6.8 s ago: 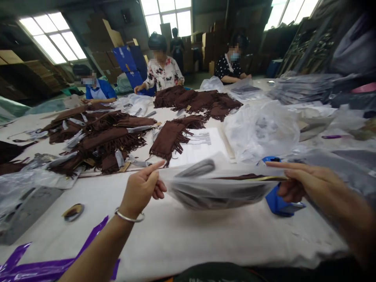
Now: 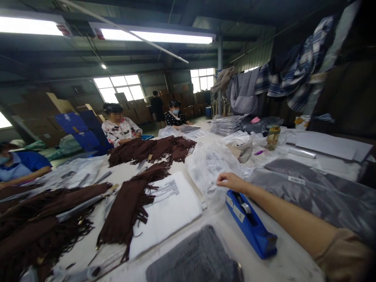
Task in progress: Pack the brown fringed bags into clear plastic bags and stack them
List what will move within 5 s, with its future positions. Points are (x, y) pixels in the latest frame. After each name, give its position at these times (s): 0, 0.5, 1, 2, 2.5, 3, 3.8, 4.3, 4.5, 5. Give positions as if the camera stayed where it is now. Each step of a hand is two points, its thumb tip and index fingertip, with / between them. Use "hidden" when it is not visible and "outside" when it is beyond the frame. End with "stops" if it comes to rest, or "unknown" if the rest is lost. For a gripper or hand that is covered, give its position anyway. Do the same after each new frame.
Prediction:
small clear accessory packet: (215, 185) outside outside outside outside hidden hidden hidden hidden hidden
piece of clear tape: hidden hidden hidden hidden hidden hidden hidden (268, 231) (275, 241) (276, 243)
right hand: (217, 185)/(219, 186) outside outside/(194, 279) outside outside outside outside (278, 232)/(269, 233) (287, 249)/(283, 250) (285, 245)/(282, 226)

